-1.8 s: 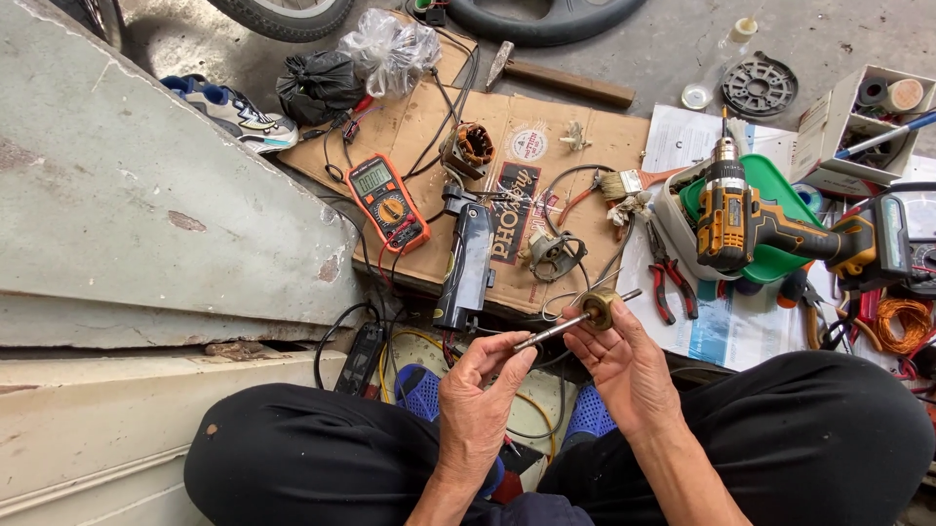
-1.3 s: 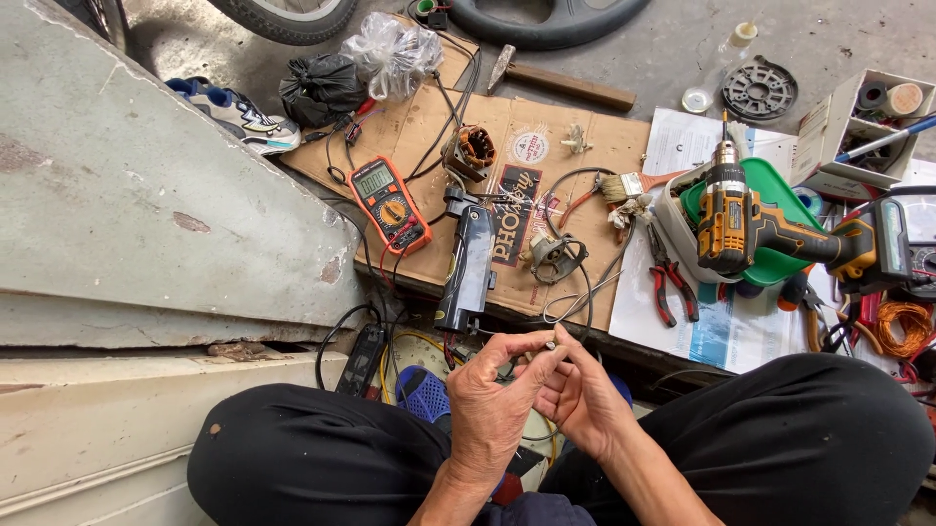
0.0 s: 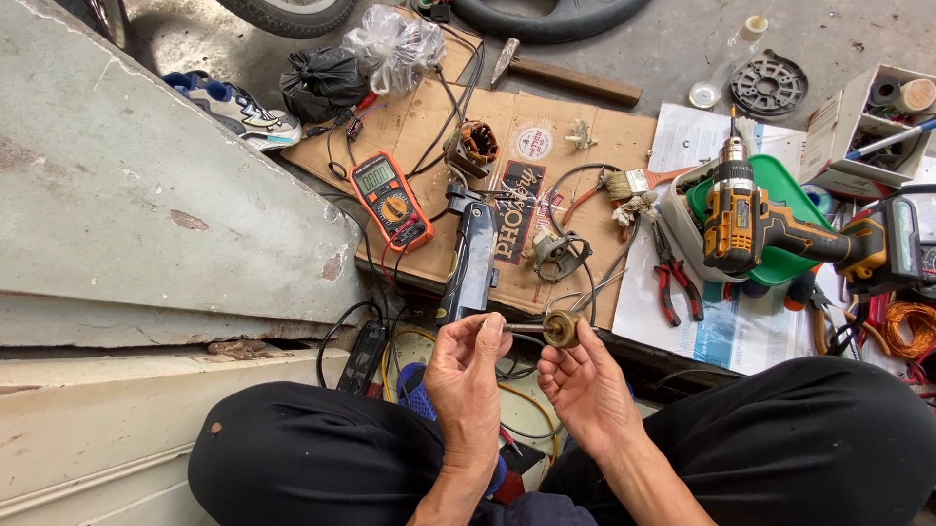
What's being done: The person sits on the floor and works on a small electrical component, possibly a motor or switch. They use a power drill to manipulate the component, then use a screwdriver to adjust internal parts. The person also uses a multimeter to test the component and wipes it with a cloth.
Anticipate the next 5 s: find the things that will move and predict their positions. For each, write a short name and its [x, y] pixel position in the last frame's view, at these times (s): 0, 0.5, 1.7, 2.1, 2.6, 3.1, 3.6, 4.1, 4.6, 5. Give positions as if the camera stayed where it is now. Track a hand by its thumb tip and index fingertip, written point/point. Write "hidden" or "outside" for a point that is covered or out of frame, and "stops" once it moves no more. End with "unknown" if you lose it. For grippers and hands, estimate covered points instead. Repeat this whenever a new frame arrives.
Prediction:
brass-colored motor rotor on steel shaft: [559, 329] [572, 326] [575, 329] [573, 329] [567, 329] [566, 335] [568, 335] [563, 334] [550, 337] [540, 335]
left hand: [494, 321]/[493, 323] [477, 329]/[487, 325] [472, 332]/[493, 324] [480, 334]/[487, 332] [476, 336]/[482, 337] [535, 352]/[529, 334] [541, 346]/[525, 340] [533, 348]/[528, 340] [528, 350]/[516, 346] [514, 353]/[505, 352]
right hand: [584, 322]/[553, 331] [586, 320]/[575, 328] [588, 320]/[581, 328] [584, 318]/[578, 336] [581, 322]/[565, 331] [574, 333]/[561, 339] [574, 340]/[561, 337] [575, 341]/[552, 334] [566, 342]/[540, 339] [550, 351]/[538, 332]

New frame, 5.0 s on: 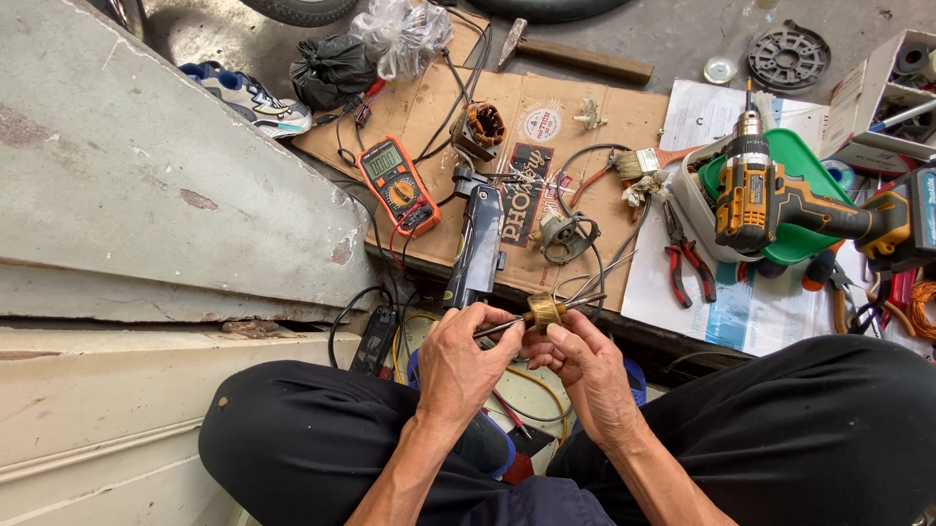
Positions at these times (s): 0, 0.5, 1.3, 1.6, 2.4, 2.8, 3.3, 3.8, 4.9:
brass-colored motor rotor on steel shaft: [543, 311] [541, 307] [539, 318] [539, 317] [540, 309] [547, 308] [562, 313] stops
left hand: [517, 329]/[508, 328] [512, 329]/[510, 321] [509, 335]/[511, 338] [510, 334]/[514, 334] [503, 342]/[520, 334] [515, 342]/[518, 328] [527, 332]/[532, 320] [535, 328]/[537, 317] [539, 324]/[527, 314]
right hand: [553, 327]/[542, 310] [550, 326]/[537, 315] [580, 309]/[563, 310] [580, 312]/[565, 309] [554, 316]/[545, 303] [560, 314]/[550, 306] [568, 315]/[560, 316] [570, 317]/[567, 311] [568, 323]/[563, 305]

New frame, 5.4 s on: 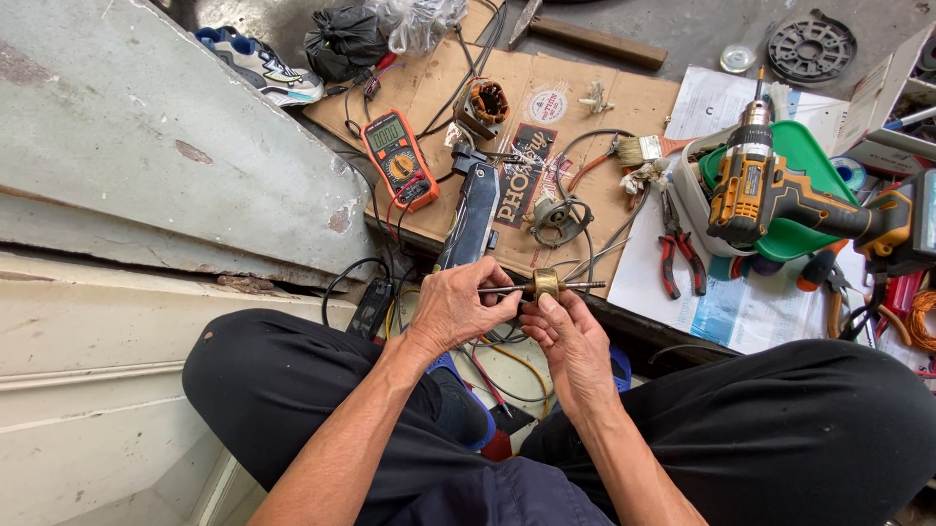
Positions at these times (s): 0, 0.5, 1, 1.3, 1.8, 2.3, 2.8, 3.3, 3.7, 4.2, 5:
brass-colored motor rotor on steel shaft: [546, 285] [546, 286] [547, 285] [549, 284] [550, 285] [550, 284] [550, 284] [551, 284] [540, 283] [523, 284] [537, 285]
left hand: [516, 298]/[506, 288] [517, 297]/[506, 288] [519, 298]/[507, 290] [521, 298]/[509, 292] [521, 297]/[508, 291] [522, 297]/[509, 292] [523, 299]/[512, 293] [526, 301]/[512, 296] [523, 305]/[515, 308] [510, 311]/[506, 321] [518, 338]/[510, 351]
right hand: [545, 298]/[546, 285] [547, 299]/[548, 288] [548, 297]/[547, 287] [549, 297]/[549, 285] [550, 297]/[549, 285] [551, 296]/[550, 285] [552, 296]/[551, 284] [552, 295]/[552, 284] [543, 295]/[550, 279] [534, 295]/[525, 276] [563, 287]/[527, 277]

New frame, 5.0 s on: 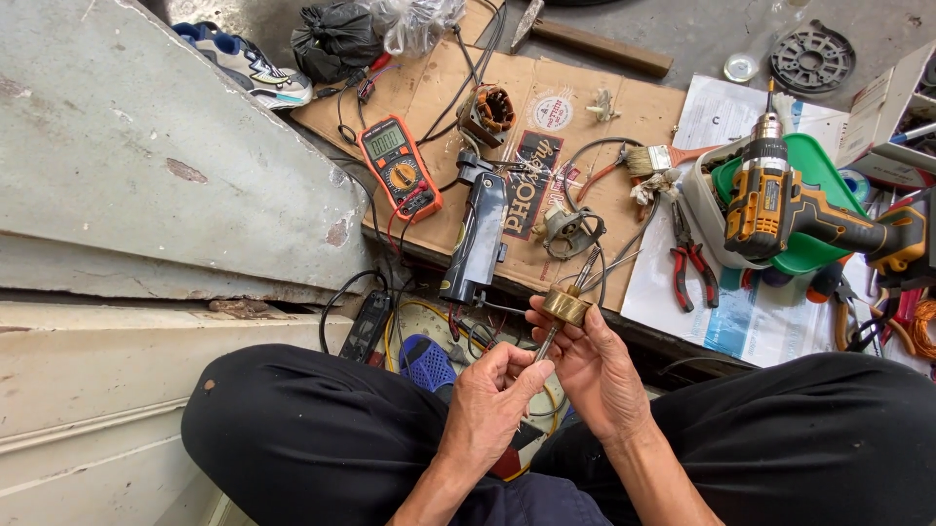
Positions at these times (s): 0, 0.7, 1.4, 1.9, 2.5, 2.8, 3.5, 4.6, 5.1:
left hand: [549, 364]/[540, 378] [536, 365]/[539, 375] [540, 364]/[540, 377] [532, 363]/[545, 374] [518, 357]/[529, 382] [517, 354]/[542, 364] [519, 357]/[531, 374] [532, 362]/[526, 360] [528, 357]/[520, 345]
right hand: [593, 310]/[550, 297] [589, 311]/[557, 294] [593, 310]/[557, 291] [585, 312]/[548, 289] [581, 312]/[545, 290] [576, 312]/[546, 288] [563, 316]/[538, 292] [569, 316]/[565, 286] [572, 316]/[554, 303]

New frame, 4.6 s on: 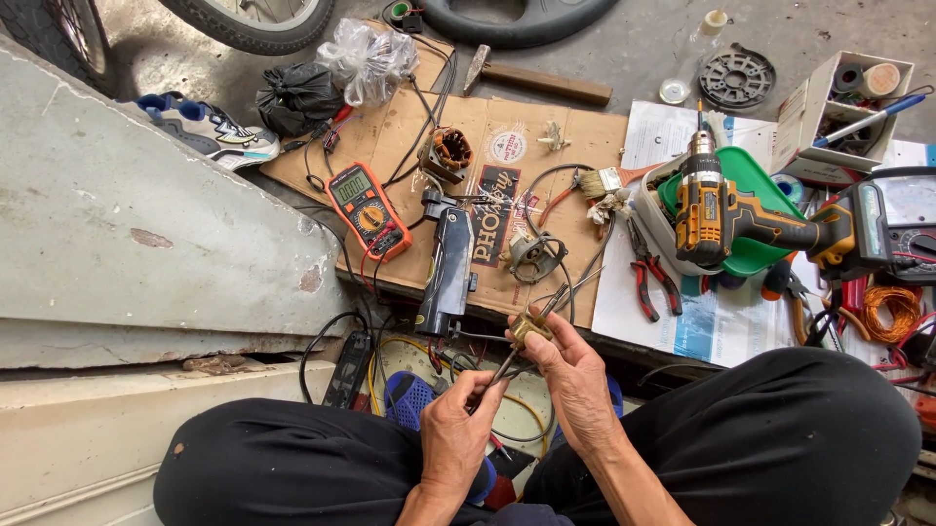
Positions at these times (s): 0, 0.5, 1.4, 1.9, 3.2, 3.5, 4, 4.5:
left hand: [505, 387]/[499, 385] [497, 382]/[489, 371] [508, 364]/[500, 351] [509, 366]/[505, 350] [503, 362]/[504, 341] [505, 363]/[508, 344] [504, 364]/[505, 345] [488, 354]/[507, 354]
right hand: [531, 338]/[528, 309] [534, 338]/[518, 326] [529, 344]/[510, 332] [527, 343]/[512, 339] [525, 339]/[514, 324] [531, 337]/[518, 326] [526, 340]/[516, 327] [527, 339]/[508, 332]

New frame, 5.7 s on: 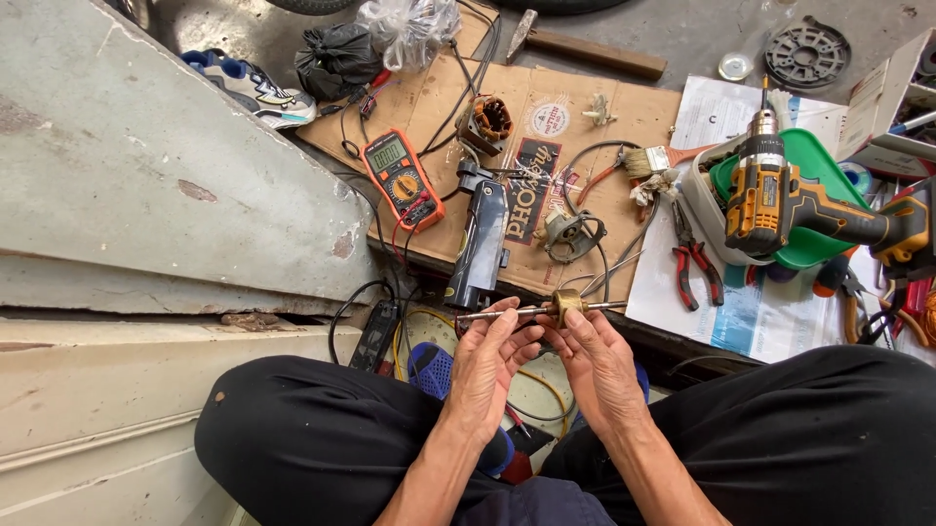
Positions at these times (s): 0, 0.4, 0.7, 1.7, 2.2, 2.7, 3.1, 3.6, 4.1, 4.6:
brass-colored motor rotor on steel shaft: [566, 307] [565, 307] [563, 307] [587, 273] outside outside outside outside outside outside
left hand: [513, 315]/[517, 302] [513, 314]/[525, 303] [510, 314]/[524, 302] [531, 281]/[547, 274] [502, 58]/[502, 60] [530, 58]/[515, 51] [517, 58]/[517, 64] [518, 49]/[513, 56] [513, 39]/[509, 52] [514, 36]/[511, 50]
right hand: [571, 315]/[566, 304] [571, 315]/[568, 306] [568, 314]/[559, 304] [590, 275]/[586, 269] outside outside outside outside outside outside

